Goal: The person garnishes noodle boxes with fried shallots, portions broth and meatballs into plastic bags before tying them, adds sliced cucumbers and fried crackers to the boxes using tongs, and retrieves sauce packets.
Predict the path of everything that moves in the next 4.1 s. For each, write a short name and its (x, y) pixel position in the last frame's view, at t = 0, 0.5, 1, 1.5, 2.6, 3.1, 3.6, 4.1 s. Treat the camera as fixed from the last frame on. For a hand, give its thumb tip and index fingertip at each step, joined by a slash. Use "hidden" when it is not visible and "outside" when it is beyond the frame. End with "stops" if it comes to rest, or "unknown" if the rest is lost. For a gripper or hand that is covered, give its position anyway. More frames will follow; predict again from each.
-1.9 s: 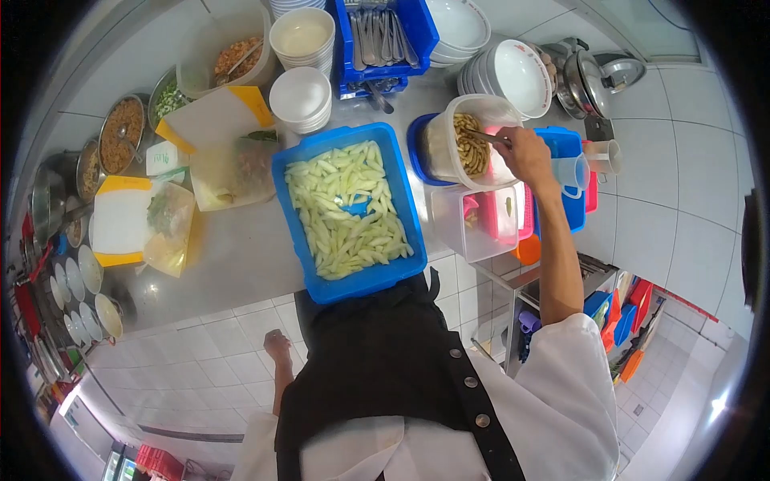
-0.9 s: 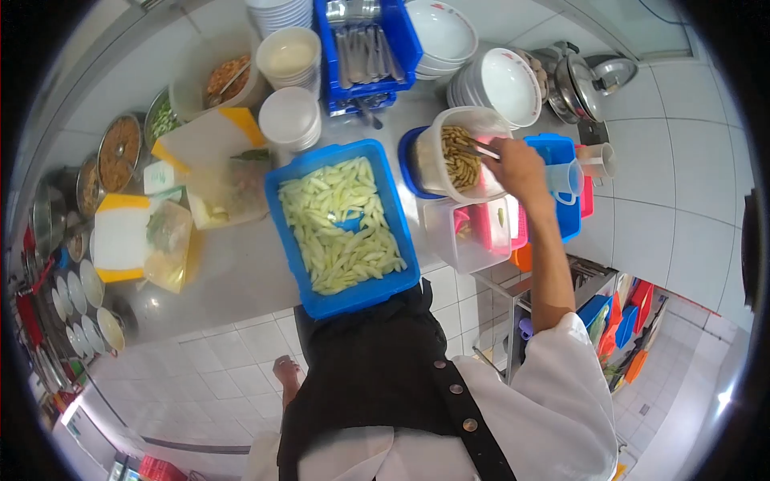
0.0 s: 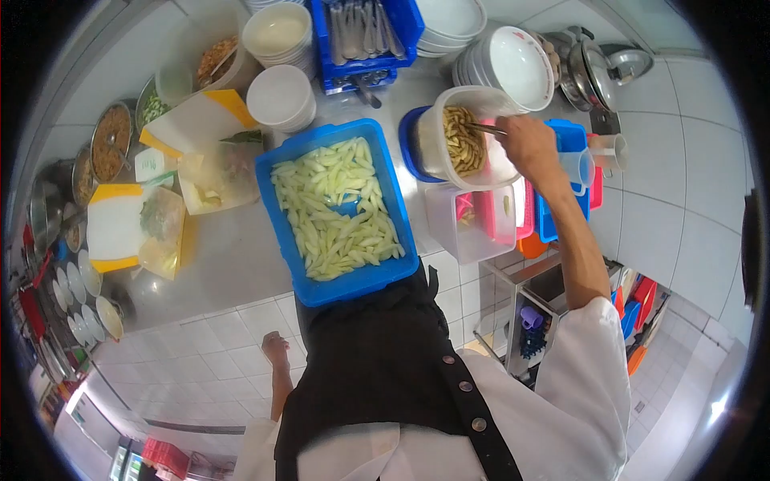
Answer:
metal tongs: (486, 127) (222, 202) (253, 180) (600, 270) (685, 214) (284, 385) (240, 148) (173, 278)
translucent broth pitcher: (609, 152) (609, 152) (609, 152) (609, 152) (687, 215) (258, 390) (194, 289) (185, 273)
left hand: (276, 332)/(275, 331) (273, 327)/(275, 325) (215, 321)/(219, 320) (628, 191)/(620, 183) (682, 210)/(650, 200) (258, 404)/(258, 395) (189, 311)/(200, 327) (178, 295)/(182, 304)
right hand: (503, 132)/(507, 132) (238, 209)/(235, 193) (291, 210)/(294, 186) (599, 281)/(591, 281) (686, 226)/(692, 219) (305, 397)/(305, 376) (244, 157)/(259, 143) (186, 287)/(187, 268)

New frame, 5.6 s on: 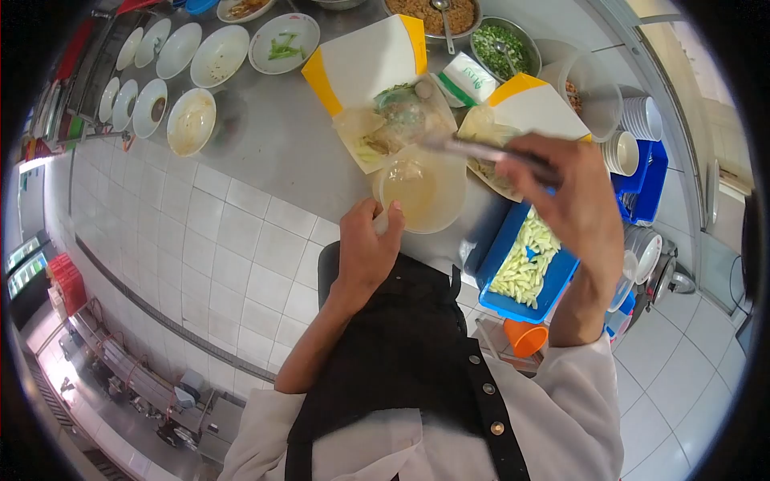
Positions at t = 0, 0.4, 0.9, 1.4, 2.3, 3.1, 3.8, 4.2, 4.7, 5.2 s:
metal tongs: (493, 154) (485, 114) (473, 208) (559, 174) (572, 209) (537, 163) (569, 212) (507, 302) (426, 307) (416, 270)
translucent broth pitcher: (420, 189) (420, 195) (461, 202) (461, 208) stops
meatball: (433, 141) (414, 90) (411, 88) (411, 88) (411, 88) (411, 88) hidden hidden hidden hidden
meatball: hidden hidden (442, 189) (537, 151) (539, 152) hidden hidden hidden hidden hidden
left hand: (398, 205)/(380, 223) (396, 211)/(379, 230) (442, 212)/(422, 225) (449, 217)/(436, 222) (519, 151)/(516, 148) (430, 131)/(427, 131) (428, 146)/(427, 140) (352, 264)/(355, 261) (351, 182)/(351, 183) (360, 207)/(352, 205)
right hand: (498, 170)/(512, 163) (496, 131)/(514, 127) (488, 231)/(493, 224) (565, 185)/(573, 190) (575, 219)/(580, 216) (542, 181)/(553, 170) (574, 239)/(578, 232) (531, 336)/(509, 313) (429, 314)/(428, 319) (417, 282)/(423, 276)

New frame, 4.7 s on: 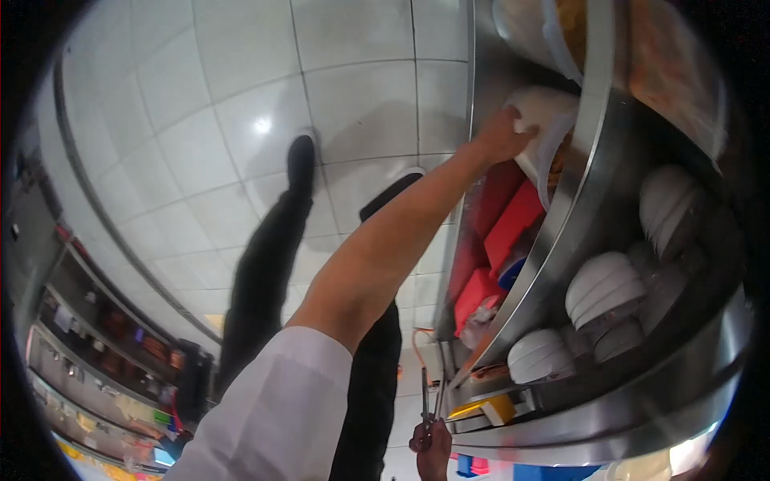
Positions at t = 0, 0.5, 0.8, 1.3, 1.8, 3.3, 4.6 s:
metal tongs: (431, 403) (469, 353) (480, 274) (447, 455) outside (696, 402) outside
round plastic tub of fried crackers: (547, 138) (522, 148) (471, 185) outside hidden hidden hidden
left hand: (536, 135)/(518, 125) (493, 169)/(480, 146) (393, 220)/(389, 193) (306, 453)/(292, 427) outside outside outside
right hand: (436, 424)/(422, 420) (466, 380)/(470, 369) (480, 295)/(496, 286) (453, 472)/(459, 459) outside (689, 422)/(687, 407) outside

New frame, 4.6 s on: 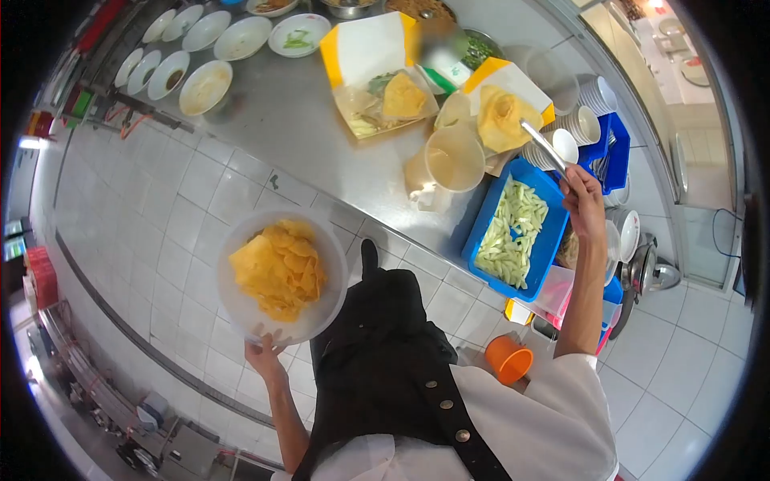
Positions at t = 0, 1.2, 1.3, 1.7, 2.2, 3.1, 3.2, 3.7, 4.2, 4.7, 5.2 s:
metal tongs: (545, 148) (498, 375) (539, 372) (588, 336) hidden hidden hidden hidden hidden hidden hidden
translucent broth pitcher: (448, 162) (448, 162) (448, 162) (448, 162) (448, 162) (638, 303) (626, 297) hidden hidden hidden hidden
round plastic tub of fried crackers: (283, 274) hidden hidden hidden (358, 216) stops
fried cracker: (505, 120) (489, 143) (489, 143) (489, 143) (489, 143) (489, 143) (489, 143) (489, 143) hidden hidden hidden
left hand: (269, 335)/(260, 323) (340, 237)/(336, 229) (339, 226)/(339, 221) (341, 251)/(343, 249) (340, 311)/(337, 303) (326, 309)/(324, 306) (323, 314)/(322, 313) (337, 326)/(321, 319) (291, 253)/(284, 246) (253, 129)/(253, 126) (266, 120)/(265, 113)
right hand: (570, 170)/(560, 171) (500, 389)/(498, 387) (535, 390)/(531, 389) (588, 338)/(589, 339) (425, 207)/(456, 180) (641, 310)/(643, 312) (630, 301)/(634, 304) (631, 296)/(646, 296) (313, 218)/(303, 207) (284, 138)/(290, 130) (274, 136)/(279, 129)

